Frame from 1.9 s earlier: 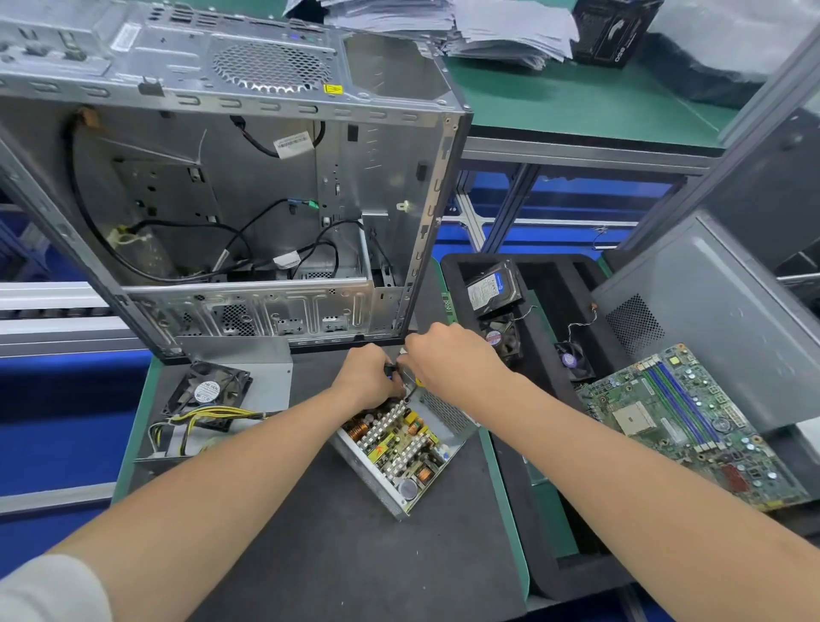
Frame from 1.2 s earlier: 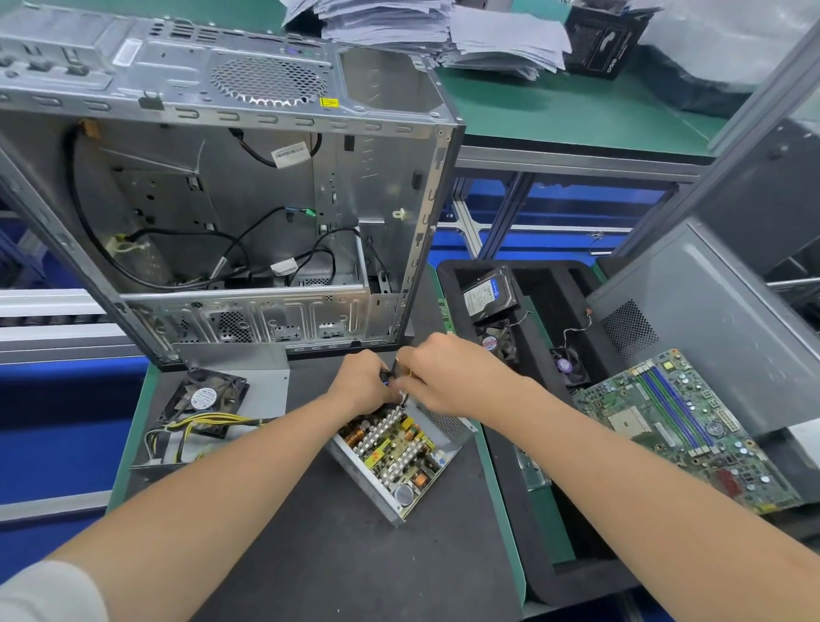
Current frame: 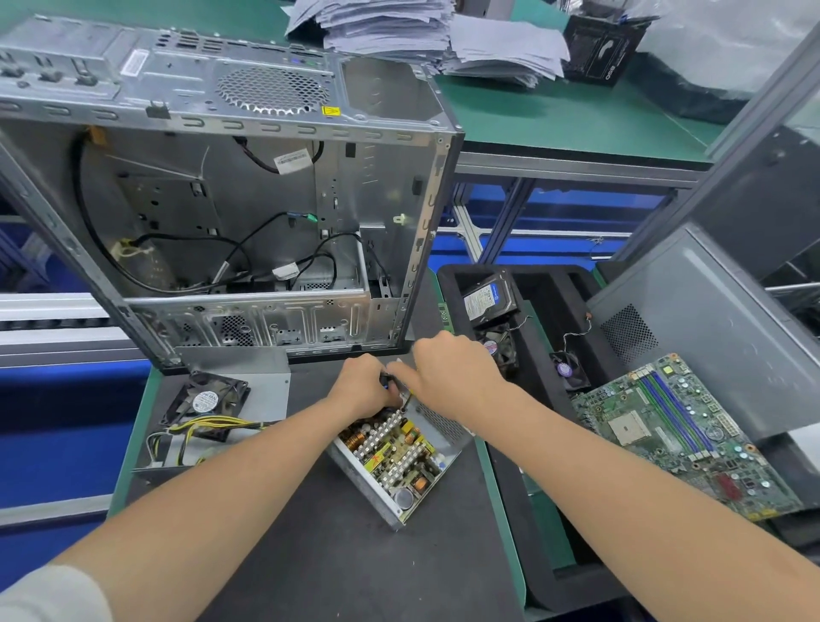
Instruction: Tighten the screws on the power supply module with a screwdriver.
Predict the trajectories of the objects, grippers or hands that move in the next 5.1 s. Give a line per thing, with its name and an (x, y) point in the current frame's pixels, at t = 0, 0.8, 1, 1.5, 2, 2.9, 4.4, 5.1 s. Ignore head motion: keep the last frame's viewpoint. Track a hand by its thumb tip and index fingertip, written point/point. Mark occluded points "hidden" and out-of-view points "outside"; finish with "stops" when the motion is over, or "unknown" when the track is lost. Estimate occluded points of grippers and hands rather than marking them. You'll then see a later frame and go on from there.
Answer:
yellow and black screwdriver: (407, 398) (413, 391) (414, 386) (406, 397) (411, 381) (406, 402) (407, 396) (437, 361)
right hand: (389, 363)/(426, 365) (406, 363)/(431, 368) (395, 380)/(419, 369) (402, 382)/(425, 374) (409, 386)/(407, 368) (414, 403)/(406, 391) (404, 367)/(415, 363) (421, 354)/(429, 360)

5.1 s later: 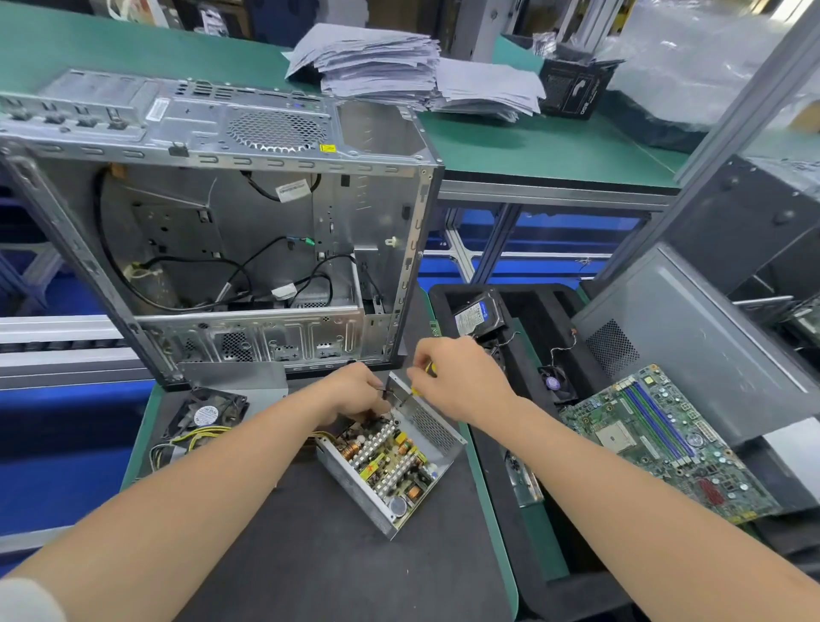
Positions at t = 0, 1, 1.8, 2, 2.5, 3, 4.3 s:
silver power supply module: (391, 459) (400, 465) (386, 489) (397, 496) (365, 487) (390, 481) (390, 484)
yellow and black screwdriver: (427, 372) (479, 402) (458, 414) (461, 427) (427, 458) (427, 473) hidden
left hand: (389, 410)/(384, 403) (385, 398)/(390, 400) (418, 422)/(409, 414) (423, 423)/(414, 418) (371, 436)/(378, 426) (391, 426)/(396, 419) (316, 432)/(330, 403)
right hand: (412, 365)/(420, 370) (471, 405)/(465, 405) (474, 432)/(459, 414) (468, 445)/(463, 427) (417, 470)/(429, 447) (411, 467)/(427, 441) (404, 409)/(390, 401)

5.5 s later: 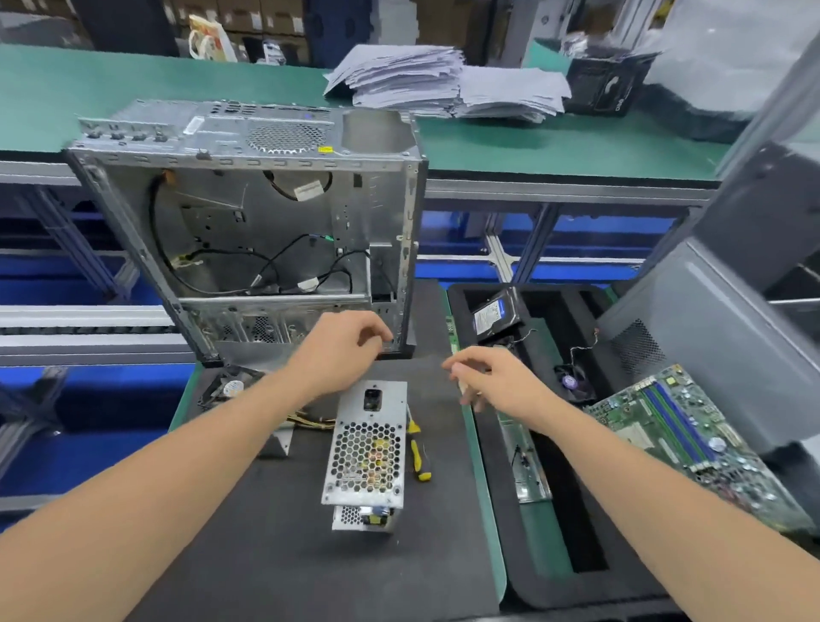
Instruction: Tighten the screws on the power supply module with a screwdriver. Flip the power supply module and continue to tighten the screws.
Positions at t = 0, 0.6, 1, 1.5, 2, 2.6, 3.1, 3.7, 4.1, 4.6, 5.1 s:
small screw: hidden hidden hidden hidden hidden hidden (496, 398) (427, 342) (382, 363) (374, 370) (376, 370)
left hand: (378, 337)/(391, 340) (504, 439)/(506, 424) (457, 448)/(469, 415) (469, 444)/(473, 410) (469, 452)/(471, 416) (470, 452)/(472, 416) (469, 455)/(471, 420) (365, 341)/(376, 326) (356, 394)/(374, 393) (361, 398)/(383, 404) (374, 405)/(381, 403)
right hand: (458, 367)/(447, 370) (559, 437)/(547, 437) (522, 441)/(512, 441) (511, 436)/(503, 432) (512, 434)/(507, 431) (511, 440)/(506, 440) (502, 410)/(499, 398) (435, 345)/(436, 330) (387, 369)/(381, 361) (380, 372)/(371, 368) (379, 376)/(374, 368)

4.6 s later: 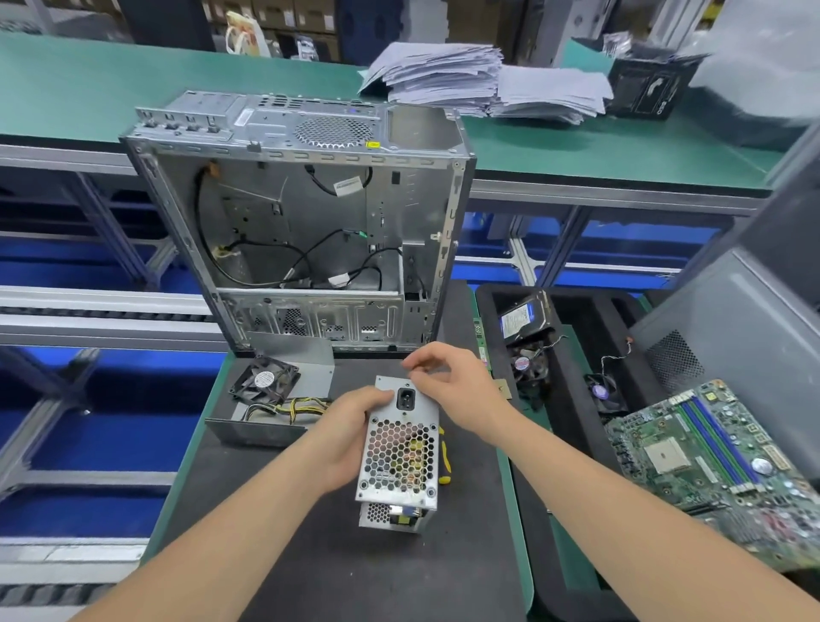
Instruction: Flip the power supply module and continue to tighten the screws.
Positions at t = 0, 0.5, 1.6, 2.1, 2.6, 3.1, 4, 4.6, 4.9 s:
yellow and black screwdriver: (445, 454) (445, 454) (445, 454) (445, 454) (445, 454) (445, 454) (447, 459) (471, 320) (438, 323)
small screw: (409, 369) (410, 369) (412, 374) (409, 376) (403, 386) (406, 386) stops
left hand: (395, 396)/(415, 404) (407, 404)/(413, 403) (405, 401)/(410, 402) (403, 393)/(408, 401) (402, 392)/(412, 399) (408, 389)/(414, 399) stops
right hand: (415, 371)/(406, 367) (413, 375)/(409, 367) (412, 379)/(415, 377) (411, 379)/(412, 374) (404, 385)/(404, 379) (405, 391)/(411, 380) (433, 450)/(459, 456) (469, 297)/(477, 320) (435, 302)/(440, 315)

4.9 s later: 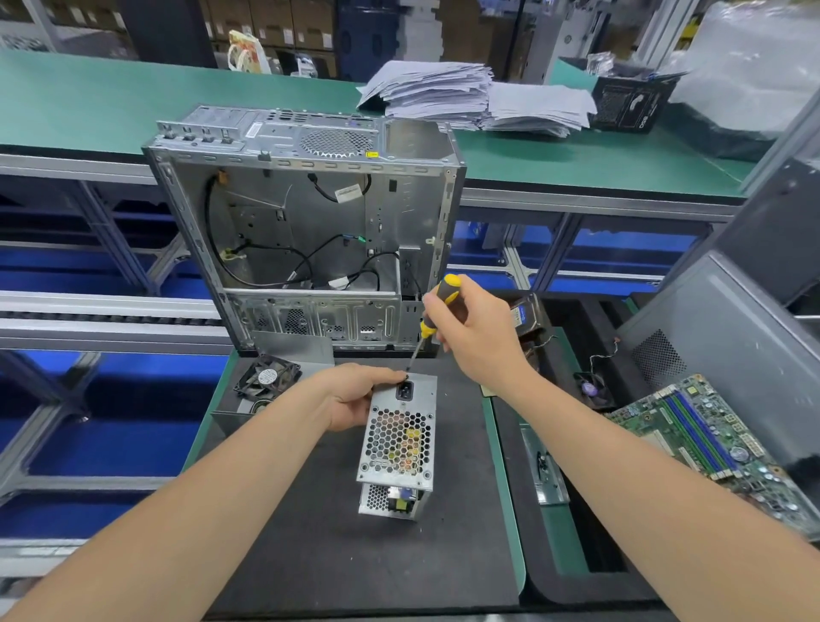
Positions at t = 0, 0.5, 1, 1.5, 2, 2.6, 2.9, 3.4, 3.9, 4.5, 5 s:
yellow and black screwdriver: (433, 317) (431, 321) (420, 323) (415, 328) (415, 329) (415, 327) (408, 330) (417, 330) (412, 325) (413, 328) (411, 320)
right hand: (430, 297)/(434, 309) (427, 301)/(431, 314) (413, 313)/(412, 315) (387, 315)/(410, 312) (381, 309)/(431, 309) (379, 310)/(427, 313) (404, 321)/(385, 317) (386, 298)/(422, 316) (393, 319)/(401, 314) (384, 306)/(423, 305) (388, 309)/(418, 305)

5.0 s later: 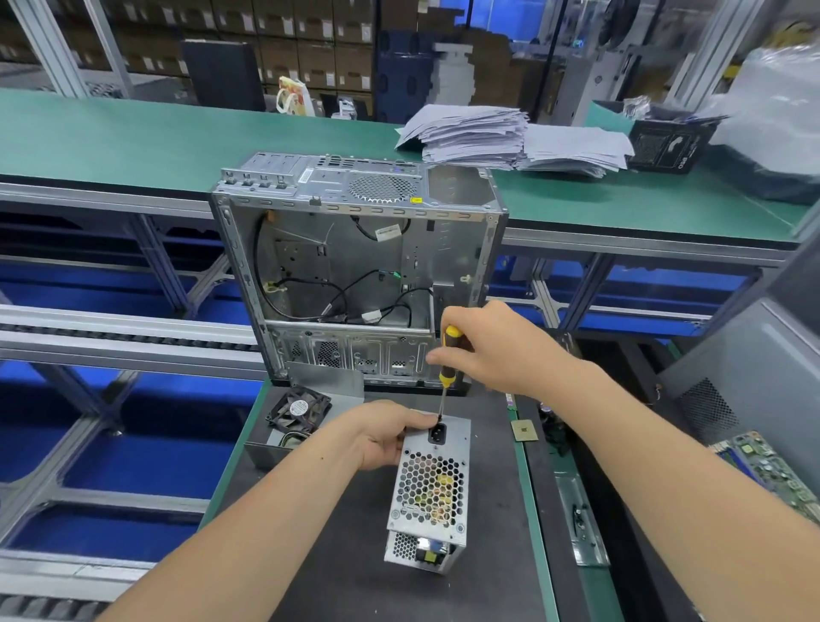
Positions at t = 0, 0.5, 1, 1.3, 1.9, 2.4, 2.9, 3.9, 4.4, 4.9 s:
yellow and black screwdriver: (448, 364) (443, 375) (447, 366) (448, 369) (452, 367) (451, 370) (452, 369) (494, 493) (506, 523) (506, 523)
left hand: (438, 425)/(441, 433) (437, 424)/(440, 432) (437, 423)/(440, 432) (434, 423)/(441, 428) (435, 423)/(438, 429) (434, 422)/(437, 427) (437, 421)/(439, 429) (460, 372)/(474, 377) (565, 447)/(573, 446) (506, 488)/(521, 478)
right hand: (426, 352)/(455, 349) (441, 373)/(426, 373) (417, 366)/(430, 352) (427, 364)/(458, 356) (441, 362)/(447, 356) (439, 339)/(462, 347) (431, 361)/(443, 353) (477, 489)/(499, 481) (620, 476)/(610, 476) (566, 494)/(557, 485)

